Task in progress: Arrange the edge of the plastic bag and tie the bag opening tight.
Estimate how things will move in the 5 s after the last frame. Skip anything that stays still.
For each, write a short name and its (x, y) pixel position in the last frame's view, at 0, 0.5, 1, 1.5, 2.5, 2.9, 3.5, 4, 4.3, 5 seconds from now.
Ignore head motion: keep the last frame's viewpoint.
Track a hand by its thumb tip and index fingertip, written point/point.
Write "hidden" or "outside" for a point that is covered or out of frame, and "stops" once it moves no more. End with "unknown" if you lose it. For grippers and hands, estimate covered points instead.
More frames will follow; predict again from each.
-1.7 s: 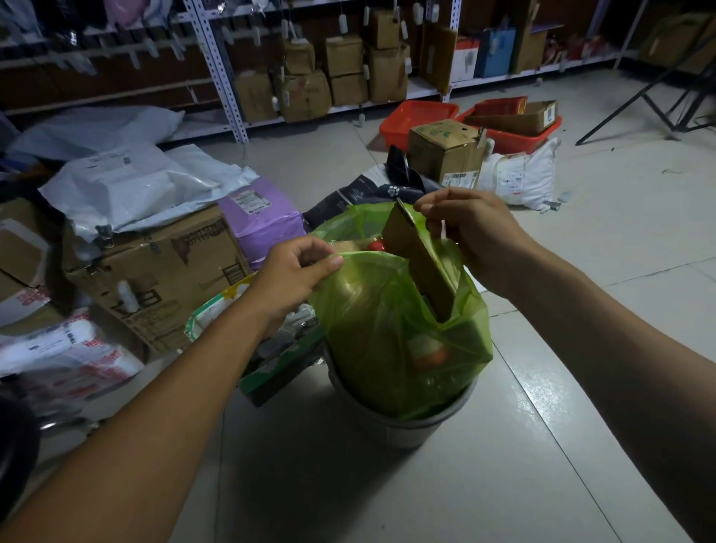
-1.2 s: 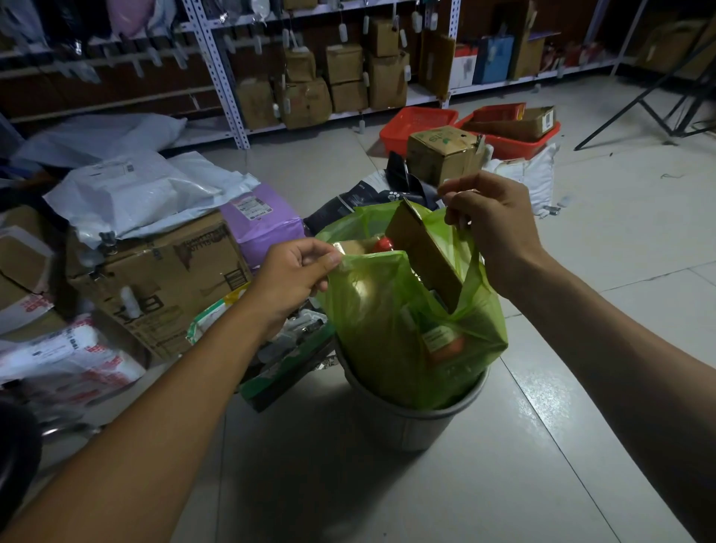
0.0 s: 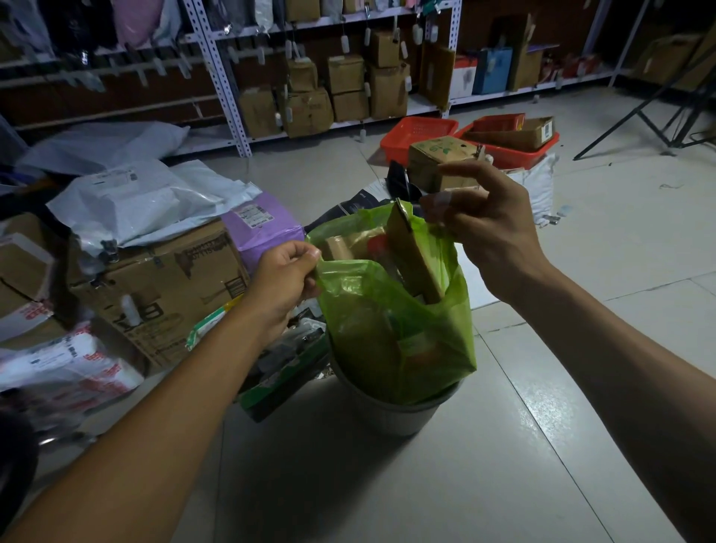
green plastic garbage bag: (397, 308) (388, 309) (392, 325) (390, 317) (383, 322) (386, 321) (386, 317) (385, 328) stops
left hand: (313, 252)/(321, 258) (308, 253)/(312, 256) (325, 261)/(328, 260) (284, 257)/(289, 258) (295, 261)/(300, 264) (303, 292)/(311, 282) (285, 258)/(297, 268) (311, 270)/(315, 281) (331, 277)/(339, 285) (289, 285)/(297, 286)
right hand: (439, 217)/(438, 171) (419, 203)/(415, 172) (355, 272)/(347, 260) (380, 286)/(374, 277) (364, 271)/(372, 280) (379, 249)/(376, 267) (386, 236)/(384, 260) (352, 270)/(359, 262) (335, 288)/(328, 275) (350, 270)/(362, 282)

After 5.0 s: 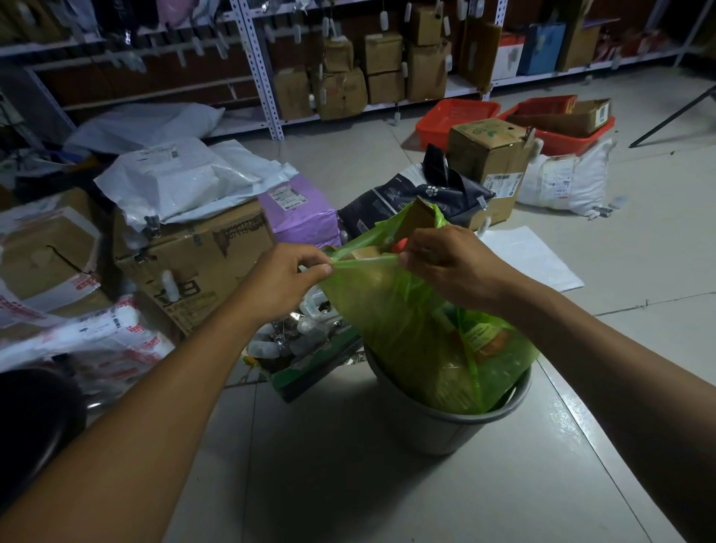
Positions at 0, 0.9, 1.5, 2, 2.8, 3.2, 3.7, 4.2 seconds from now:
green plastic garbage bag: (431, 319) (435, 315) (430, 321) (430, 315) (429, 315) (420, 300) (418, 306) (414, 322)
left hand: (331, 267)/(338, 269) (368, 257)/(373, 256) (366, 192)/(374, 192) (388, 183)/(394, 177) (390, 223)/(400, 229) (342, 198)/(363, 204) (370, 183)/(389, 192) (387, 225)/(416, 220)
right hand: (398, 254)/(410, 268) (394, 258)/(400, 266) (404, 215)/(387, 206) (392, 204)/(387, 197) (393, 185)/(390, 206) (446, 174)/(428, 153) (419, 185)/(407, 165) (407, 204)/(380, 174)

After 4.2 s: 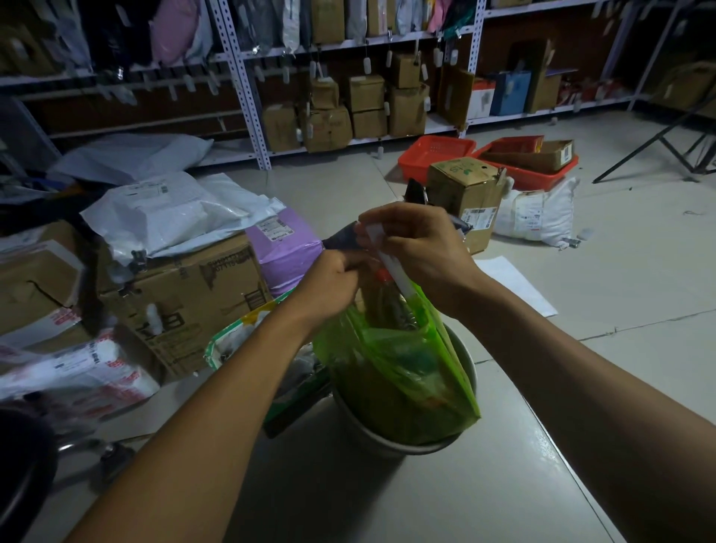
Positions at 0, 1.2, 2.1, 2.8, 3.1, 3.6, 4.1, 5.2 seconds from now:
green plastic garbage bag: (395, 358) (383, 353) (381, 354) (381, 359) stops
left hand: (370, 265)/(395, 261) (342, 265)/(357, 281) (337, 267)/(351, 271) (347, 284)/(354, 286) (342, 266)/(354, 284) (338, 268)/(348, 270) (348, 280)/(348, 266) (335, 269)/(337, 258)
right hand: (387, 247)/(362, 220) (370, 261)/(384, 254) (374, 249)/(373, 262) (351, 274)/(348, 273) (358, 264)/(361, 253) (351, 276)/(351, 275) (358, 270)/(348, 266) (355, 259)/(357, 260)

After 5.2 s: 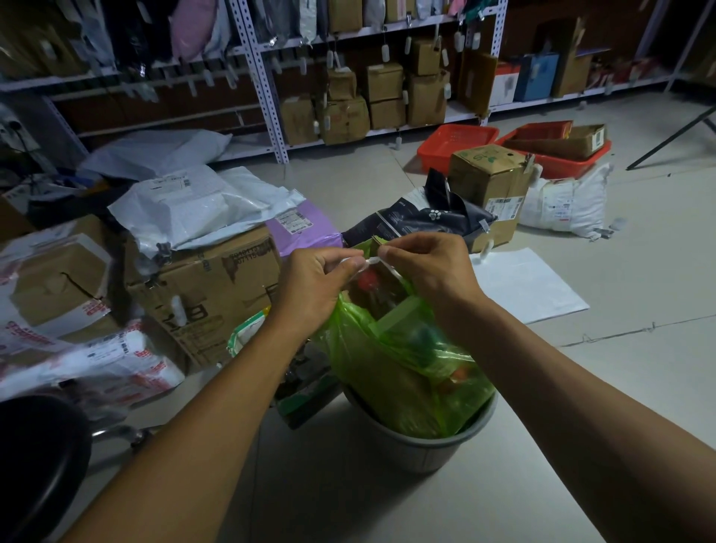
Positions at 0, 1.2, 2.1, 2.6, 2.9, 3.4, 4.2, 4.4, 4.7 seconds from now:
left hand: (359, 260)/(362, 249) (306, 280)/(313, 291) (362, 259)/(372, 241) (376, 260)/(382, 270) (369, 268)/(376, 258) (356, 265)/(363, 257) (350, 267)/(328, 254) (355, 276)/(341, 247) (354, 294)/(351, 278)
right hand: (380, 249)/(382, 251) (440, 273)/(432, 262) (414, 237)/(419, 227) (400, 249)/(385, 220) (376, 260)/(375, 249) (372, 270)/(362, 252) (346, 287)/(352, 278) (355, 284)/(355, 277) (362, 282)/(355, 278)

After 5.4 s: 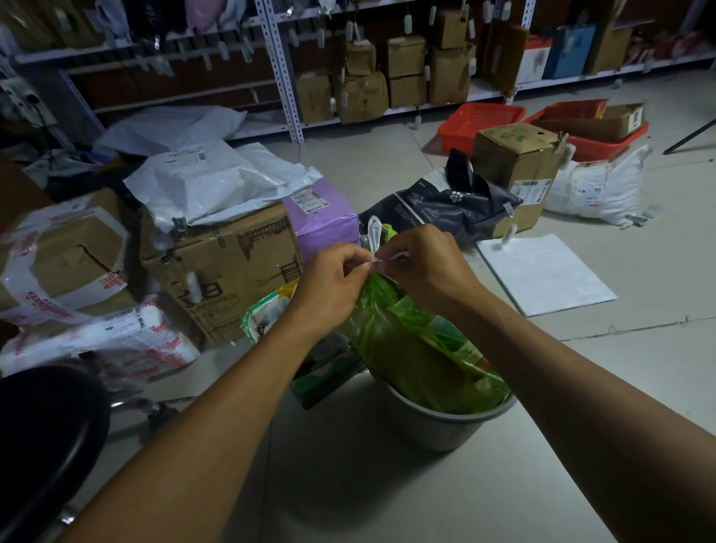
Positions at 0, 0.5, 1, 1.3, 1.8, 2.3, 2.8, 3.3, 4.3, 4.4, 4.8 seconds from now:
green plastic garbage bag: (425, 338) (428, 339) (427, 340) (433, 339) (433, 335) (434, 333) (430, 333) (426, 332) (419, 328) (418, 324) (414, 315)
left hand: (373, 262)/(382, 262) (367, 262)/(372, 262) (381, 268)/(377, 263) (375, 260)/(373, 271) (360, 274)/(355, 283) (360, 274)/(357, 283) (381, 273)/(382, 277) (382, 263)/(387, 263) (365, 250)/(364, 243) (347, 245)/(348, 242) (360, 308)/(333, 256)
right hand: (372, 261)/(372, 256) (375, 261)/(376, 270) (382, 263)/(378, 273) (381, 261)/(380, 266) (410, 252)/(403, 253) (417, 249)/(406, 253) (416, 254)/(407, 255) (408, 261)/(402, 257) (380, 256)/(375, 254) (385, 253)/(378, 250) (397, 239)/(384, 239)

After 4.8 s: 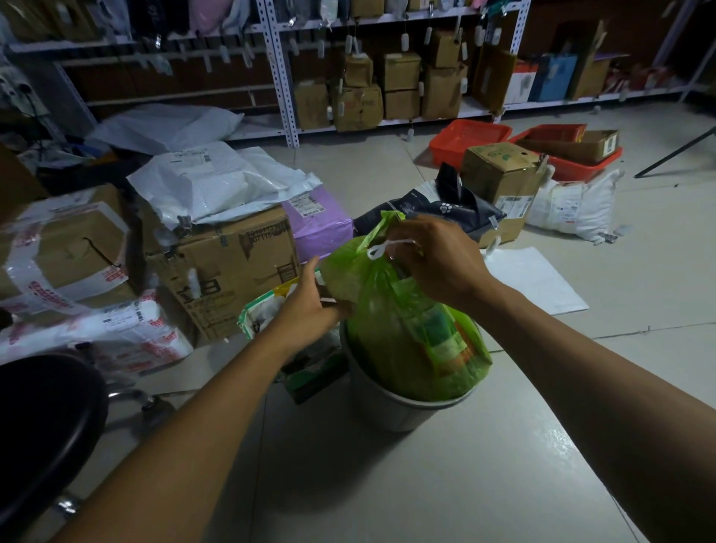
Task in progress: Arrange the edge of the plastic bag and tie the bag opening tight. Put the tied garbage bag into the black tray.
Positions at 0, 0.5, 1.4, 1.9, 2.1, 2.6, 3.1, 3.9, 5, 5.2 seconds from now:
green plastic garbage bag: (407, 313) (402, 318) (433, 304) (447, 279) (457, 274) (478, 235) outside hidden hidden hidden
left hand: (358, 306)/(333, 258) (372, 369)/(361, 318) (391, 372)/(381, 320) (374, 337)/(370, 310) (376, 300)/(374, 271) (389, 226)/(372, 193) outside unknown
right hand: (394, 245)/(383, 245) (383, 247)/(383, 259) (438, 197)/(423, 206) (458, 152)/(445, 158) (466, 132)/(456, 139) (500, 68)/(484, 79) outside unknown

